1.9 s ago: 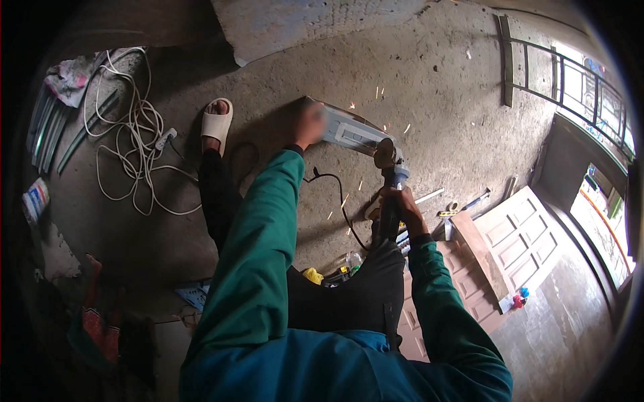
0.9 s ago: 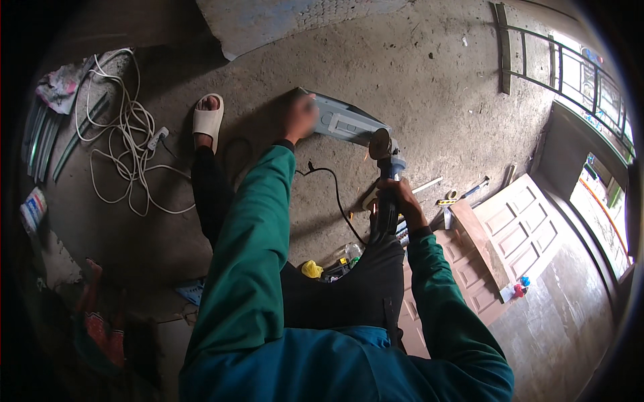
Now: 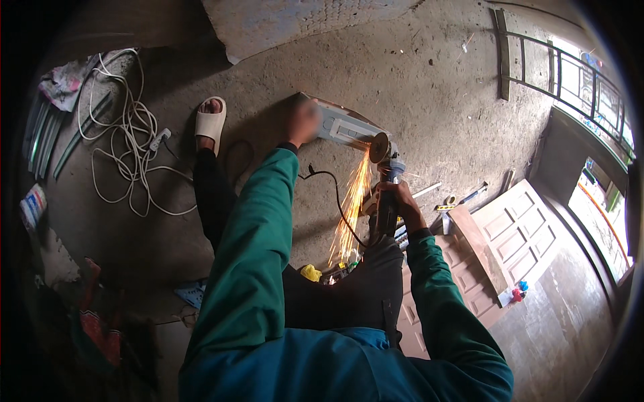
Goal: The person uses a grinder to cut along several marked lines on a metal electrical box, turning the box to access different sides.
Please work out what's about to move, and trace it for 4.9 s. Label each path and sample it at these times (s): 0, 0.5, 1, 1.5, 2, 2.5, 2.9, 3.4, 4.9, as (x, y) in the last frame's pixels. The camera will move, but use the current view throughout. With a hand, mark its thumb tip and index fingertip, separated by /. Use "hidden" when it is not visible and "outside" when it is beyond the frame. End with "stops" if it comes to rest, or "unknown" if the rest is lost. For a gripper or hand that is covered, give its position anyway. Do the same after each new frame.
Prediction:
angle grinder: (389, 178) (390, 177) (397, 184) (406, 208) (395, 216) (392, 213) (373, 212) (378, 217) (371, 182)
gray metal electrical box: (343, 124) (343, 122) (346, 125) (346, 126) (346, 126) (342, 125) (329, 129) (333, 138) (355, 124)
left hand: (319, 113)/(316, 99) (318, 113)/(315, 99) (320, 113)/(314, 100) (305, 146)/(292, 137) (303, 170)/(295, 157) (302, 122)/(313, 98) (296, 109)/(290, 106) (307, 133)/(298, 132) (344, 151)/(337, 151)
right hand: (384, 185)/(381, 188) (384, 185)/(381, 189) (395, 194)/(389, 194) (401, 212)/(394, 213) (393, 217)/(386, 217) (388, 216)/(382, 215) (365, 212)/(361, 208) (371, 220)/(368, 217) (360, 188)/(365, 186)

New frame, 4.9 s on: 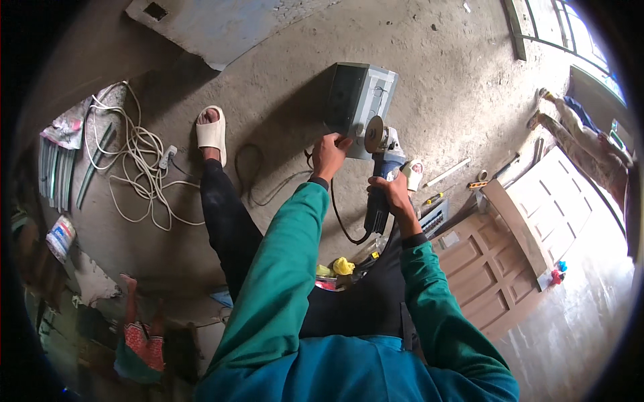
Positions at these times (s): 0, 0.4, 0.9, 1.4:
angle grinder: (384, 171) (385, 169) (387, 168) (372, 194)
right hand: (372, 179)/(378, 176) (375, 178)/(381, 175) (375, 178)/(382, 174) (361, 202)/(370, 192)

